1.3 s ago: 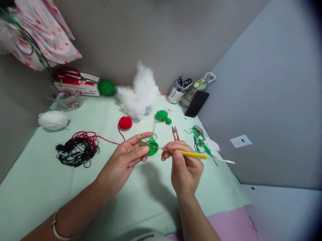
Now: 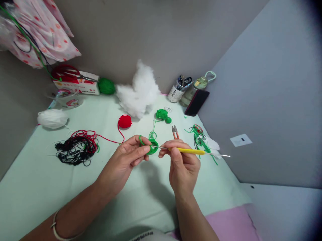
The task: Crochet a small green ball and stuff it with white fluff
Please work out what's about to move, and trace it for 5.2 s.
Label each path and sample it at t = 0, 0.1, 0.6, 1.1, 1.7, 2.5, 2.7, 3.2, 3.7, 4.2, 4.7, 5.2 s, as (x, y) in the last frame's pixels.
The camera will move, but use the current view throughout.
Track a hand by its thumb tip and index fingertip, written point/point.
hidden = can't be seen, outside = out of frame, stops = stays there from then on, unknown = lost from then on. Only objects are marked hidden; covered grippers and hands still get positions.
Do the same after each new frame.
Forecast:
yellow-handled crochet hook: (190, 151) (191, 152) (192, 158) (186, 154) (187, 143) (162, 190) (199, 158) (179, 168) (185, 143) (171, 186) (185, 162) (182, 149)
left hand: (152, 145)/(150, 145) (152, 145)/(151, 146) (156, 148)/(153, 147) (159, 148)/(156, 135) (155, 148)/(153, 131) (159, 151)/(151, 133) (156, 147)/(157, 136) (156, 147)/(158, 138) (157, 151)/(159, 137) (157, 152)/(153, 133) (157, 149)/(155, 133) (156, 148)/(157, 133)
right hand: (172, 147)/(167, 147) (173, 147)/(167, 147) (170, 151)/(163, 151) (166, 149)/(159, 148) (176, 141)/(168, 145) (154, 160)/(143, 156) (175, 152)/(167, 150) (163, 154)/(157, 148) (175, 141)/(167, 146) (159, 161)/(149, 156) (160, 153)/(153, 148) (166, 145)/(159, 145)

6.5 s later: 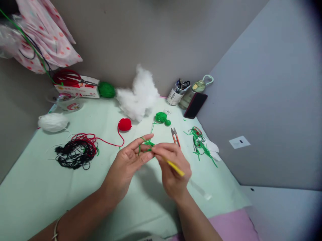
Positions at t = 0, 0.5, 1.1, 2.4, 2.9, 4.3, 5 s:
yellow-handled crochet hook: (176, 168) (182, 148) (191, 164) (194, 153) (188, 149) (183, 157) (172, 191)
left hand: (155, 149)/(153, 135) (156, 154)/(158, 140) (152, 153)/(154, 139) (152, 149)/(154, 134) (154, 153)/(154, 136) (155, 153)/(153, 130) (156, 156)/(150, 133)
right hand: (158, 155)/(150, 150) (167, 145)/(160, 145) (168, 157)/(160, 154) (179, 150)/(169, 151) (175, 146)/(166, 148) (163, 153)/(160, 152) (156, 165)/(150, 161)

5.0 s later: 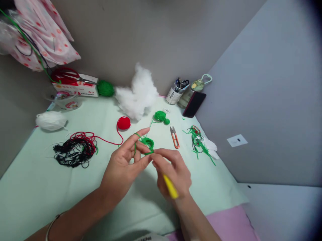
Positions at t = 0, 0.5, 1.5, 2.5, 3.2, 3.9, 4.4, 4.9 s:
yellow-handled crochet hook: (170, 187) (186, 156) (193, 156) (185, 161) (185, 145) (197, 157) (191, 157) (186, 145)
small green crochet piece: (147, 145) (149, 147) (148, 148) (148, 146) (150, 149) (149, 148) (151, 151) (151, 150)
left hand: (155, 153)/(149, 130) (156, 150)/(155, 133) (153, 153)/(154, 140) (155, 150)/(153, 132) (154, 152)/(156, 138) (154, 148)/(156, 136) (153, 148)/(157, 143) (153, 150)/(155, 138)
right hand: (155, 162)/(148, 157) (163, 151)/(156, 148) (174, 151)/(164, 152) (160, 154)/(153, 150) (173, 144)/(165, 146) (175, 152)/(167, 150) (170, 151)/(164, 148) (174, 144)/(165, 147)

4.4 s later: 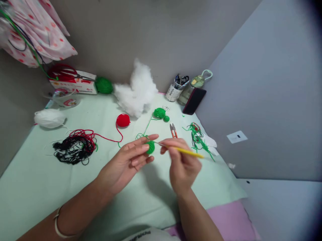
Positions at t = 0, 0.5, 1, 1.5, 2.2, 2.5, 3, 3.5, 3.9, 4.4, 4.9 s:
yellow-handled crochet hook: (190, 153) (185, 140) (169, 191) (185, 171) (185, 144) (191, 145) (194, 150) (190, 156) (185, 141) (191, 157) (184, 150)
small green crochet piece: (150, 147) (150, 146) (147, 141) (147, 142) (152, 146) (152, 144) (153, 142) (153, 143) (154, 145) (153, 143) (152, 147)
left hand: (153, 143)/(157, 139) (152, 146)/(154, 135) (153, 146)/(148, 128) (153, 148)/(150, 129) (154, 147)/(157, 134) (153, 148)/(154, 135) (153, 144)/(155, 132) (151, 142)/(155, 135) (153, 146)/(155, 135) (151, 149)/(152, 135) (155, 145)/(155, 134)
right hand: (170, 147)/(163, 144) (173, 140)/(164, 143) (155, 160)/(146, 156) (162, 157)/(153, 151) (170, 142)/(161, 142) (175, 144)/(166, 146) (176, 146)/(167, 145) (168, 148)/(162, 144) (172, 139)/(165, 141) (169, 152)/(159, 147) (168, 145)/(159, 145)

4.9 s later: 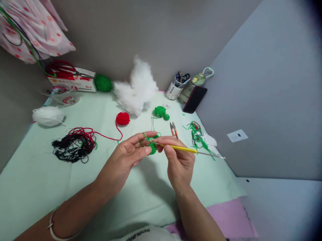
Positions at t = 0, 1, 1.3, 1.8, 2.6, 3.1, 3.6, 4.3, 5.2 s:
yellow-handled crochet hook: (185, 149) (191, 144) (162, 184) (181, 160) (186, 140) (190, 175) (189, 151) (194, 147) (186, 164)
left hand: (155, 144)/(156, 132) (153, 145)/(154, 133) (155, 146)/(154, 133) (157, 145)/(156, 131) (153, 145)/(155, 136) (151, 147)/(152, 132) (155, 146)/(154, 133) (152, 147)/(153, 133) (147, 141)/(146, 129)
right hand: (168, 144)/(160, 144) (175, 143)/(165, 143) (154, 157)/(146, 152) (159, 150)/(152, 145) (177, 138)/(167, 141) (165, 161)/(157, 154) (171, 145)/(162, 143) (176, 146)/(166, 145) (160, 153)/(153, 149)

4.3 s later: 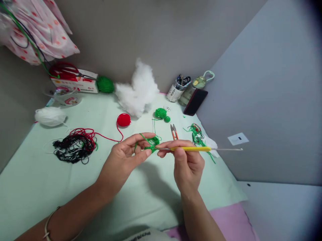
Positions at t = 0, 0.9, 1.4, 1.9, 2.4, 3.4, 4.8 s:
yellow-handled crochet hook: (195, 149) (187, 166) (162, 182) (189, 153) (193, 149) (195, 163) (183, 143)
left hand: (153, 148)/(154, 134) (148, 143)/(147, 130) (154, 145)/(151, 132) (158, 152)/(158, 134) (155, 146)/(157, 134) (153, 147)/(153, 134) (157, 153)/(160, 135)
right hand: (177, 148)/(167, 147) (161, 155)/(154, 150) (152, 156)/(145, 151) (171, 149)/(164, 151) (176, 145)/(168, 145) (169, 155)/(160, 153) (175, 142)/(166, 146)

